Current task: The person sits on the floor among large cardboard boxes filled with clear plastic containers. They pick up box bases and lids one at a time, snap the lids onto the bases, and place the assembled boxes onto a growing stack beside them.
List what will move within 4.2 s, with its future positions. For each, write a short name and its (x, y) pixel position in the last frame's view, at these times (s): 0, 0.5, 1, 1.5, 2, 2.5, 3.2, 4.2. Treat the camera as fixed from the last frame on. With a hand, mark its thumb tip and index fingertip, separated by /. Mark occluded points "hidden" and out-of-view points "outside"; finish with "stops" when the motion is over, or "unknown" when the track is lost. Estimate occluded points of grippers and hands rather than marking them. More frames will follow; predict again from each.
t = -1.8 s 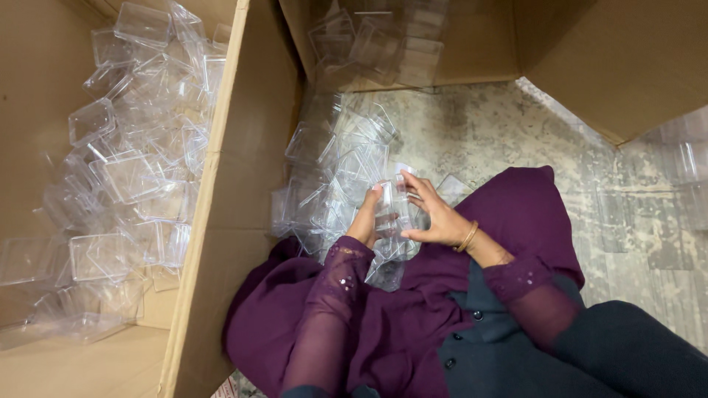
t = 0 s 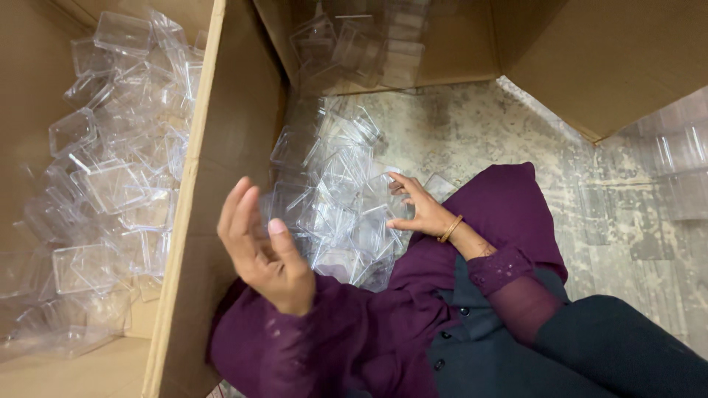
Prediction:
clear plastic box with lid: (389, 201) (390, 202) (389, 201) (380, 208) (382, 211) (371, 192) (390, 185) (388, 201)

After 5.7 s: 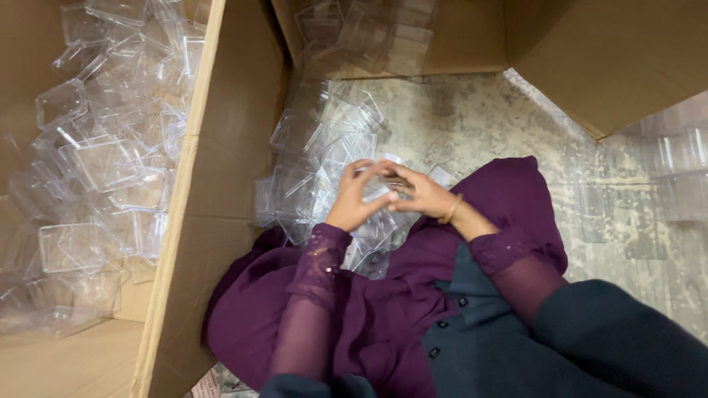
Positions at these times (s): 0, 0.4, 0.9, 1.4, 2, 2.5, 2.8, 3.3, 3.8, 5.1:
clear plastic box with lid: (378, 186) (366, 174) (370, 181) (376, 185) (368, 176) (369, 181) (404, 145) (455, 135) stops
clear plastic box base: hidden hidden hidden hidden hidden hidden hidden hidden (332, 146) (362, 184)
left hand: (391, 198)/(378, 158) (343, 158)/(347, 153) (356, 163)/(356, 154) (357, 165)/(362, 159) (341, 155)/(352, 152) (353, 163)/(355, 150) (351, 163)/(342, 142) (344, 160)/(338, 143) (347, 154)/(302, 128) (338, 165)/(360, 151)
right hand: (388, 208)/(381, 159) (370, 199)/(372, 157) (392, 173)/(373, 166) (396, 179)/(379, 172) (373, 203)/(375, 159) (383, 201)/(379, 168) (411, 165)/(426, 132) (399, 122)/(401, 91) (352, 152)/(343, 137) (397, 175)/(396, 156)

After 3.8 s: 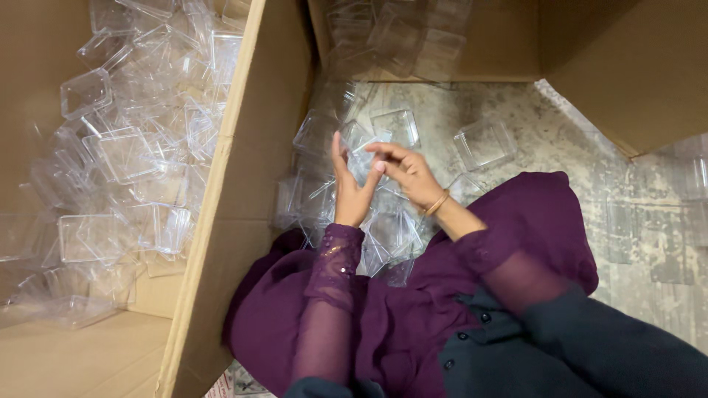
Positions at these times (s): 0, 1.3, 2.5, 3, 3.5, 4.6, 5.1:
clear plastic box base: (361, 153) (392, 196) (394, 199) (445, 155) (491, 138) stops
clear plastic lid: hidden (405, 198) (414, 200) (458, 153) (500, 134) stops
clear plastic box base: (395, 129) (395, 129) (395, 129) (395, 129) (395, 129) (371, 159) (351, 169)
left hand: (376, 162)/(331, 133) (369, 174)/(389, 159) (384, 178)/(398, 165) (376, 168)/(376, 153) (360, 165)/(357, 153) (376, 168)/(343, 141) (338, 158)/(330, 145)
right hand: (381, 160)/(371, 144) (426, 186)/(426, 166) (411, 237)/(409, 161) (436, 187)/(464, 121) (473, 148)/(510, 109) (397, 184)/(389, 174) (451, 216)/(450, 174)

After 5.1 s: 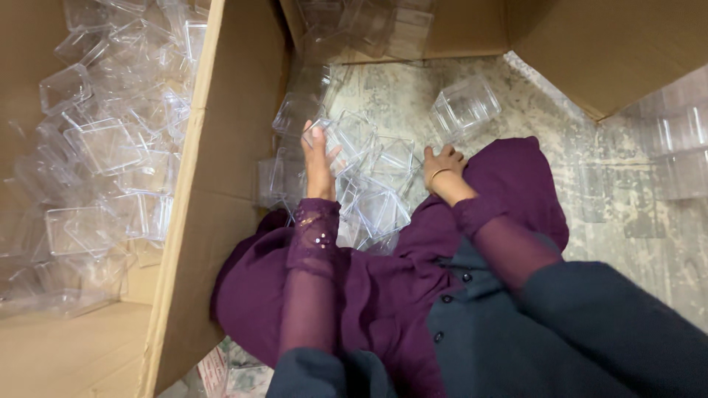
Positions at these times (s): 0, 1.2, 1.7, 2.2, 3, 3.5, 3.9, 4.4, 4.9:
clear plastic box base: (332, 144) (311, 145) (320, 144) (341, 151) (352, 160) (353, 162) (361, 163) (363, 167) (368, 170)
clear plastic lid: (393, 157) (393, 157) (390, 159) (387, 148) (367, 159) (369, 160) (370, 160) (370, 163) (374, 165)
left hand: (316, 130)/(310, 122) (281, 134)/(286, 126) (293, 131)/(305, 119) (314, 133)/(335, 131) (334, 136)/(362, 133) (334, 140)/(360, 136) (372, 169)/(364, 125) (379, 177)/(380, 148) (383, 170)/(384, 152)
right hand: (434, 187)/(429, 147) (385, 187)/(381, 162) (382, 196)/(374, 143) (384, 180)/(390, 113) (373, 199)/(362, 124) (374, 202)/(362, 127) (381, 194)/(367, 134) (385, 188)/(369, 141) (386, 188)/(372, 145)

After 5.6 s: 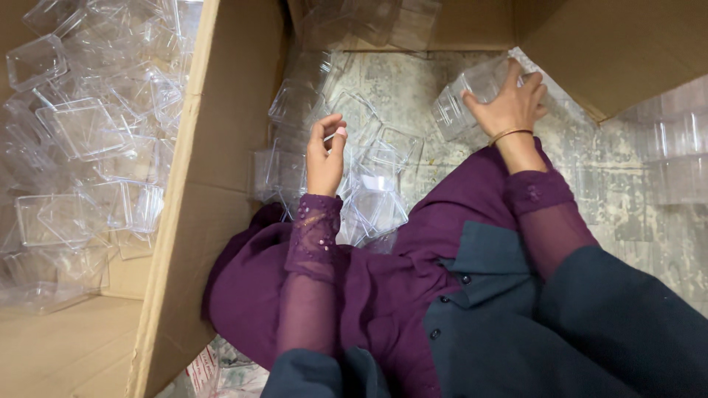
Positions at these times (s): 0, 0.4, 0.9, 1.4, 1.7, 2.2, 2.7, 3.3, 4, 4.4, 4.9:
clear plastic box base: hidden (368, 18) (370, 1) (372, 48) (348, 140) (339, 125) (334, 140) (362, 156) (373, 158) (374, 160) (383, 166)
clear plastic lid: hidden hidden hidden hidden (396, 146) (396, 146) (399, 147) (385, 153) (391, 158) (392, 160) (396, 165)
left hand: (342, 131)/(339, 117) (344, 130)/(344, 119) (345, 131)/(345, 121) (340, 130)/(334, 118) (320, 126)/(328, 120) (304, 127)/(308, 101) (301, 124)/(312, 111) (340, 129)/(367, 124) (360, 135)/(378, 129) (361, 137)/(379, 131) (356, 132)/(382, 120)
right hand: (465, 99)/(513, 61) (458, 87)/(506, 51) (374, 51)/outside (372, 89)/(386, 78) (370, 170)/(373, 166) (383, 161)/(386, 115) (412, 141)/(415, 133) (395, 170)/(401, 144) (387, 202)/(394, 114) (386, 205)/(390, 120) (393, 202)/(394, 132)

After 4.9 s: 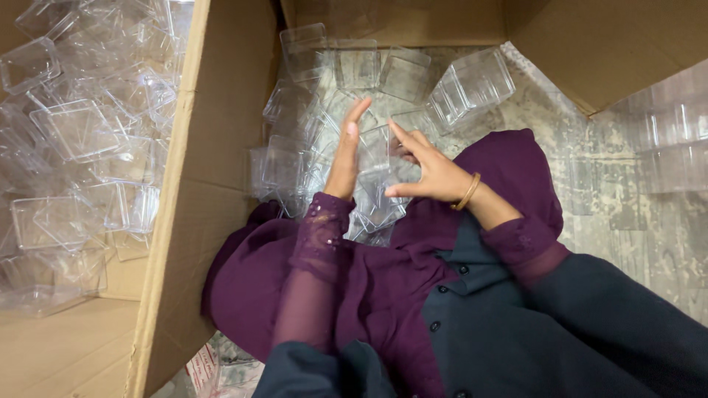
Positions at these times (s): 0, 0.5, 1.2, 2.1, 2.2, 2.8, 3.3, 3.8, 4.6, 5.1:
clear plastic box base: (378, 158) (391, 147) (493, 63) stops
clear plastic lid: (391, 157) (403, 144) (501, 58) stops
clear plastic box base: (405, 74) (405, 74) (405, 74) (346, 122) (337, 116) (353, 141) (368, 147) (371, 151) (372, 156) (528, 40)
clear plastic lid: hidden hidden (415, 127) (415, 127) (415, 127) (407, 135) (398, 146) (392, 151) (390, 158) (538, 34)
left hand: (351, 124)/(376, 113) (335, 127)/(371, 123) (318, 114)/(337, 110) (356, 125)/(310, 98) (352, 124)/(302, 99) (318, 122)/(344, 118) (346, 127)/(372, 126) (350, 129)/(375, 125) (357, 134)/(379, 135) (336, 125)/(349, 120)
right hand: (389, 193)/(388, 125) (404, 164)/(411, 123) (467, 73)/(522, 33) (376, 122)/(367, 120) (377, 137)/(367, 130) (396, 139)/(391, 117) (391, 183)/(395, 114) (387, 193)/(392, 108) (382, 198)/(388, 116) (507, 62)/(557, 6)

